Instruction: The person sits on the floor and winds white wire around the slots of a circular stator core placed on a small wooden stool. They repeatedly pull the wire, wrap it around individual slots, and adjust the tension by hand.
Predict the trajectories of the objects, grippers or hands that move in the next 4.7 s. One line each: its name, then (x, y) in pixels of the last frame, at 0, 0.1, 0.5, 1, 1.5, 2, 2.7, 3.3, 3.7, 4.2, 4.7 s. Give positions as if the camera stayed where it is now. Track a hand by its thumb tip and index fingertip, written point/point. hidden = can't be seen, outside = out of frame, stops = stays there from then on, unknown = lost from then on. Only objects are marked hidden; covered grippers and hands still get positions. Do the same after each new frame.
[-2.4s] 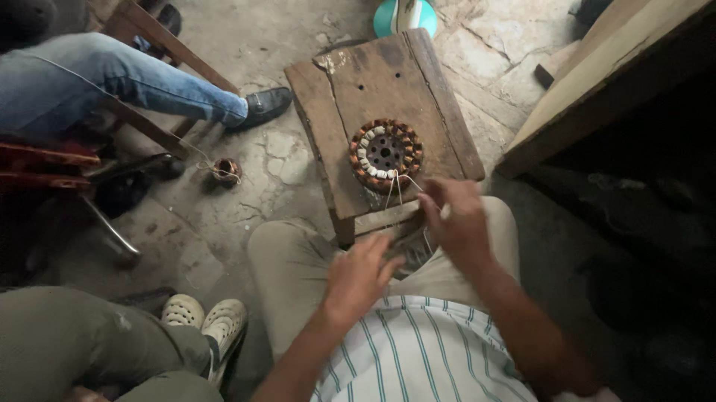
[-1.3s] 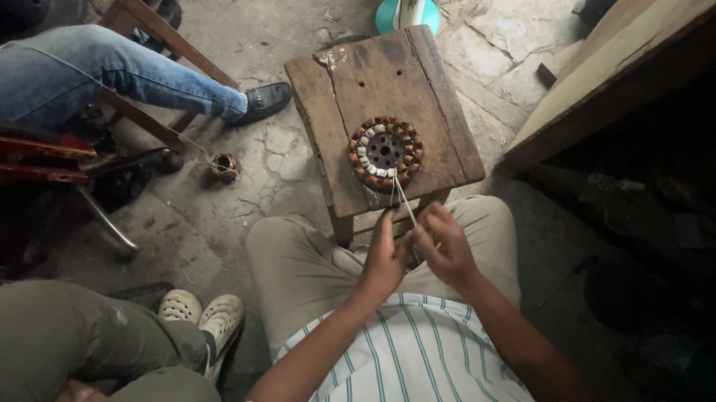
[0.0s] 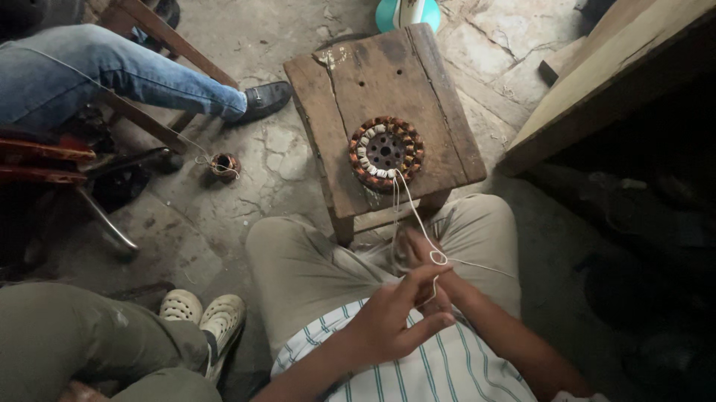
white winding wire: (436, 256) (438, 256) (427, 272) (412, 279) (424, 258) (408, 230) (406, 223) (408, 187) (404, 192) (396, 188) (395, 200)
left hand: (448, 323)/(446, 266) (449, 326)/(451, 270) (453, 396)/(480, 363) outside (450, 355)/(451, 299) (452, 298)/(440, 237) (446, 292)/(425, 231) (439, 231)/(420, 192) (421, 227)/(402, 187) (405, 191)/(387, 164) (396, 188)/(381, 152)
right hand: (402, 237)/(403, 237) (405, 237)/(405, 234) (410, 213)/(411, 206) (393, 199)/(398, 194) (393, 251)/(400, 243) (412, 206)/(415, 198) (396, 243)/(397, 239) (420, 235)/(417, 231) (399, 205)/(405, 196) (392, 240)/(395, 224) (395, 245)/(393, 238)

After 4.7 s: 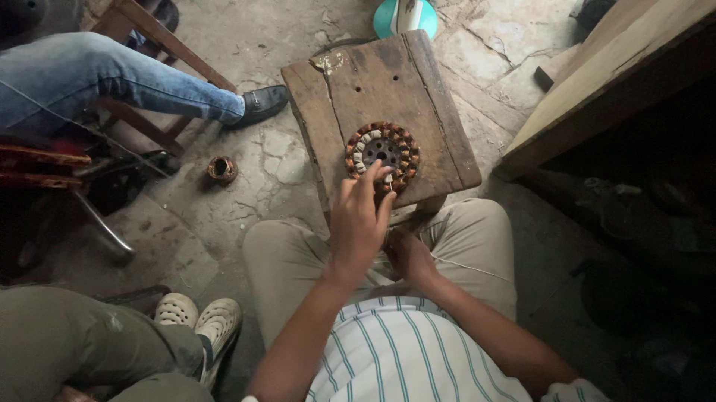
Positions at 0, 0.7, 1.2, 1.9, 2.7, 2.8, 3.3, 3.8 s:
white winding wire: (392, 207) (390, 208) (390, 205) (387, 205) (401, 239) (409, 238) (409, 252) (415, 255)
left hand: (393, 196)/(378, 160) (384, 174)/(377, 156) (382, 183)/(385, 162) (405, 269)/(413, 245) (380, 244)/(381, 236) (379, 248)/(383, 237) (383, 251)/(393, 235) (388, 270)/(387, 269)
right hand: (391, 251)/(390, 243) (390, 248)/(390, 244) (391, 252)/(391, 246) (389, 270)/(387, 254) (425, 241)/(419, 250) (455, 237)/(437, 242) (432, 256)/(424, 266) (451, 250)/(441, 261)

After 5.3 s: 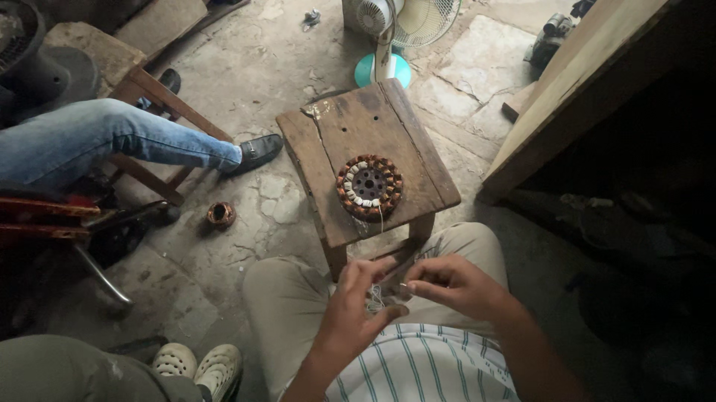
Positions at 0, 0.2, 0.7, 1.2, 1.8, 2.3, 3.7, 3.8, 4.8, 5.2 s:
white winding wire: (380, 293) (389, 290) (392, 291) (384, 301) (390, 284) (393, 242) (374, 194) stops
left hand: (408, 307)/(386, 261) (412, 307)/(395, 265) (341, 300)/(340, 300) (380, 323)/(370, 270) (382, 293)/(378, 293) (385, 275)/(387, 276) (385, 211)/(359, 181) (387, 212)/(360, 180) (381, 214)/(368, 191) (376, 210)/(371, 200)
right hand: (410, 291)/(405, 293) (410, 297)/(392, 293) (460, 284)/(460, 296) (416, 311)/(413, 308) (408, 279)/(403, 272) (406, 217)/(407, 215) (386, 171)/(384, 165) stops

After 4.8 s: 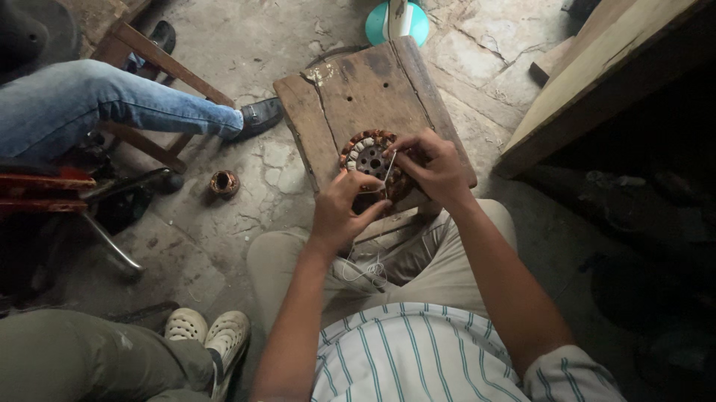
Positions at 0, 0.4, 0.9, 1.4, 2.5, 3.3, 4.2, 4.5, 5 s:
white winding wire: (384, 185) (386, 183) (385, 192) (381, 193) (382, 193) (382, 192) (382, 192) (384, 192) (384, 211)
left hand: (390, 206)/(376, 181) (385, 202)/(379, 192) (391, 203)/(370, 186) (382, 195)/(372, 184) (392, 202)/(374, 181) (382, 193)/(374, 176) stops
right hand: (395, 156)/(394, 150) (395, 159)/(392, 150) (393, 159)/(391, 149) (394, 158)/(391, 150) (394, 159)/(392, 151) (391, 163)/(391, 154) (386, 167)/(383, 160) (400, 176)/(388, 173) (389, 206)/(395, 193)

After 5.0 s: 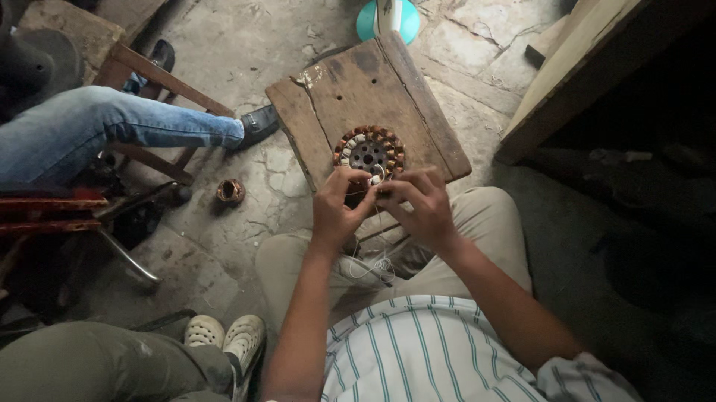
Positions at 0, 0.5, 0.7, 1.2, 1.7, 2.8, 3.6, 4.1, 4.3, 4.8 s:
white winding wire: (377, 207) (381, 207) (392, 209) (389, 212) (390, 194) (391, 201) (392, 203) (398, 207) (400, 215) (408, 216)
left hand: (374, 188)/(364, 178) (366, 183)/(360, 177) (361, 182)/(362, 176) (375, 169)/(386, 159) (418, 244)/(401, 201) (407, 245)/(399, 206) (400, 248)/(400, 212) (416, 258)/(404, 217) (434, 281)/(404, 230) (441, 288)/(411, 234)
right hand: (383, 201)/(386, 188) (397, 232)/(398, 230) (412, 250)/(412, 251) (406, 251)/(407, 247) (408, 237)/(393, 237) (394, 237)/(402, 227) (402, 230)/(396, 224) (401, 230)/(402, 227) (411, 231)/(411, 237) (412, 225)/(412, 210)

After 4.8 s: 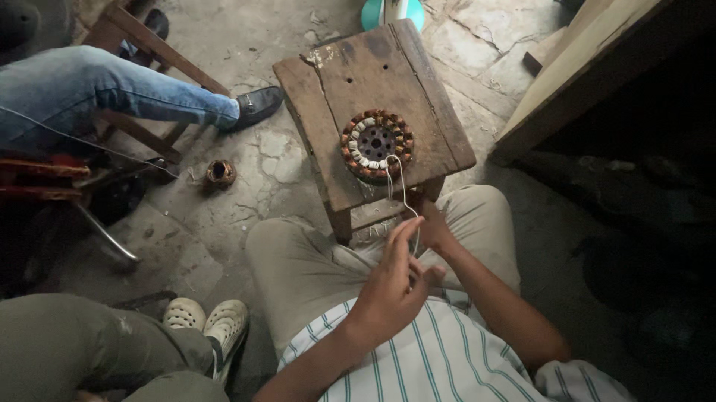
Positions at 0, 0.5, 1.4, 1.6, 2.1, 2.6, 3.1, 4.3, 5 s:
white winding wire: (407, 205) (413, 219) (406, 208) (405, 209) (400, 199) (391, 183) (390, 184) (392, 188) (400, 209)
left hand: (444, 269)/(415, 218) (460, 293)/(435, 238) (455, 266)/(432, 212) (457, 275)/(438, 220) (443, 252)/(419, 206) (410, 233)/(388, 212) (400, 232)/(401, 224) (388, 175)/(381, 157) (391, 161)/(389, 153)
right hand: (407, 217)/(408, 204) (403, 251)/(400, 236) (400, 248)/(396, 236) (399, 246)/(394, 234) (386, 241)/(379, 233) (393, 255)/(393, 240) (395, 245)/(396, 224) (389, 214)/(393, 217) (411, 243)/(420, 255)

